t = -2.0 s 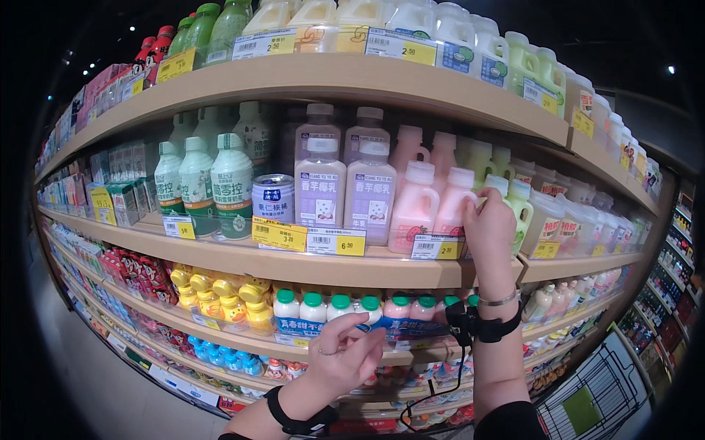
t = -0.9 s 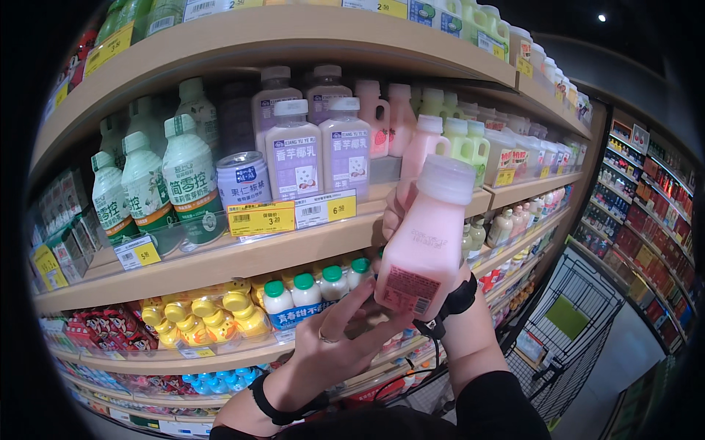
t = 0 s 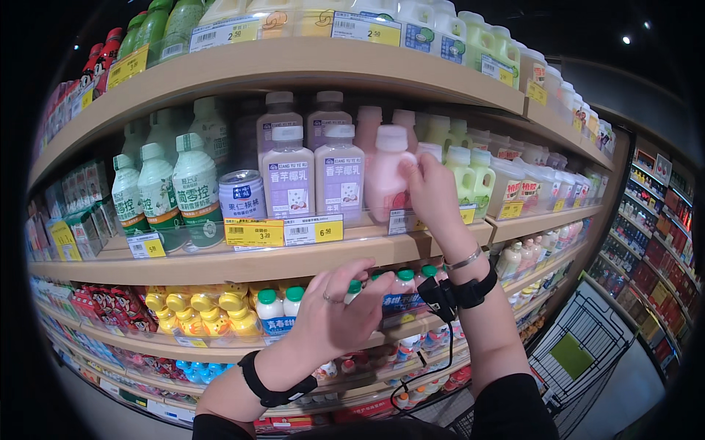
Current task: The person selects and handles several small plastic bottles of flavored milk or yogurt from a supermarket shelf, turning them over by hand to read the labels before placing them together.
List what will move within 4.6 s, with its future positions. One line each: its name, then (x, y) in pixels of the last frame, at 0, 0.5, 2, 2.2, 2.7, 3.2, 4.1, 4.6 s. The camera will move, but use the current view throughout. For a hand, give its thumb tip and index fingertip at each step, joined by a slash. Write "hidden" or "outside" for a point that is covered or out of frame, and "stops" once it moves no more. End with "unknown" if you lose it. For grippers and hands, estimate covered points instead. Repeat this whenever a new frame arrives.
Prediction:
pink milk bottle with handle: (405, 126) (401, 134) (399, 210) (396, 214) (391, 219) (392, 219) (466, 144) (422, 122)
left hand: (374, 299)/(385, 282) (397, 216)/(402, 185) (385, 213)/(368, 189) (382, 213)/(368, 202) (383, 221)/(369, 209) (386, 226)/(370, 212) (382, 211)/(387, 182) (386, 211)/(385, 203)
right hand: (411, 159)/(416, 163) (387, 117)/(400, 115) (429, 262)/(441, 280) (426, 273)/(435, 289) (423, 277)/(423, 291) (425, 276)/(424, 291) (486, 183)/(515, 160) (456, 139)/(446, 110)

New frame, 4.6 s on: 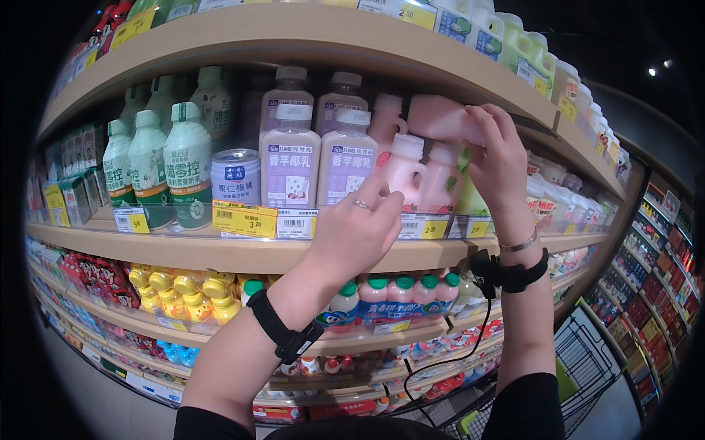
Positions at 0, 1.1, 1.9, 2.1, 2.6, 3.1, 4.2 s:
pink milk bottle with handle: (387, 121) (385, 124) (446, 143) (429, 178) (410, 196) (431, 113) (390, 120)
left hand: (394, 213)/(395, 203) (391, 217)/(397, 205) (395, 216)/(400, 182) (395, 208)/(361, 138) (396, 207)/(356, 131) (389, 198)/(384, 179) (389, 200)/(386, 192)
right hand: (480, 144)/(474, 110) (391, 118)/(384, 89) (437, 191)/(459, 201) (433, 237)/(440, 255) (408, 269)/(420, 284) (456, 129)/(479, 95) (403, 126)/(405, 102)

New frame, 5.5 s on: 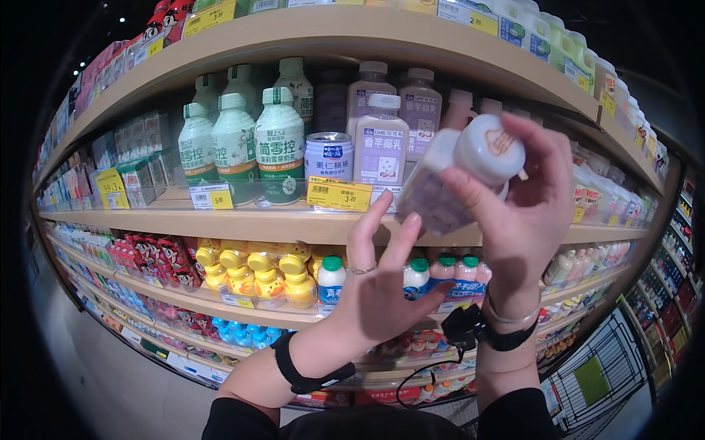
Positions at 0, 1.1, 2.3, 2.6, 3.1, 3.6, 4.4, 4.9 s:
purple taro coconut milk bottle: (457, 176) (228, 292) (266, 308) (272, 315) (250, 295) (273, 294) (296, 294) (297, 290)
left hand: (431, 277)/(409, 219) (179, 329)/(243, 273) (224, 357)/(280, 276) (236, 360)/(281, 280) (201, 344)/(267, 260) (215, 339)/(292, 262) (240, 332)/(317, 264) (241, 328)/(320, 261)
right hand: (441, 179)/(492, 121) (406, 150)/(419, 151) (381, 161)/(390, 161) (379, 159)/(391, 157) (382, 162)/(391, 159) (382, 163)/(391, 167) stops

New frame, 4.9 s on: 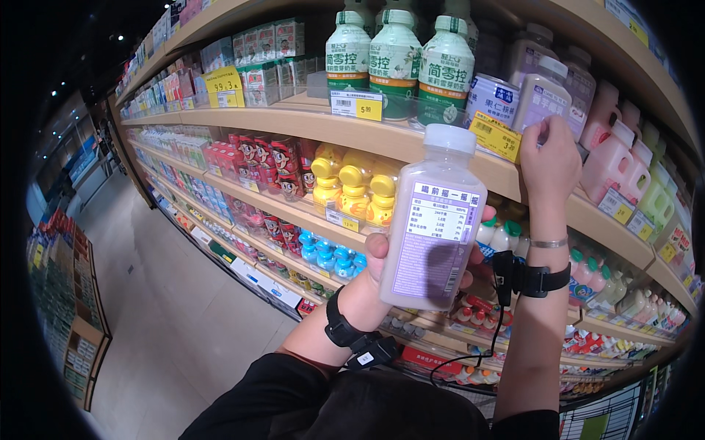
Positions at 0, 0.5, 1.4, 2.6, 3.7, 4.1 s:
purple taro coconut milk bottle: (434, 220) (439, 223) (474, 228) (487, 228) (433, 227) (426, 226)
left hand: (377, 241)/(474, 197) (384, 245)/(478, 201) (423, 244)/(511, 217) (439, 242)/(529, 228) (357, 256)/(487, 214) (370, 253)/(474, 202)

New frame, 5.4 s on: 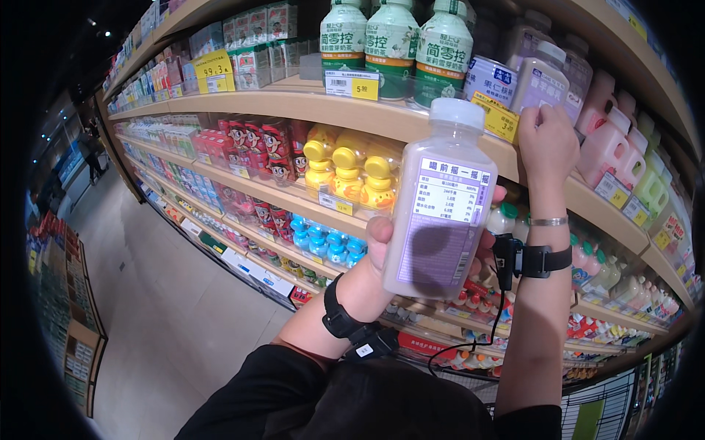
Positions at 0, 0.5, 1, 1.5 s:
purple taro coconut milk bottle: (441, 202) (448, 203) (473, 177) (437, 154)
left hand: (368, 229)/(488, 187) (397, 244)/(482, 177) (477, 231)/(423, 134) (457, 205)/(392, 121)

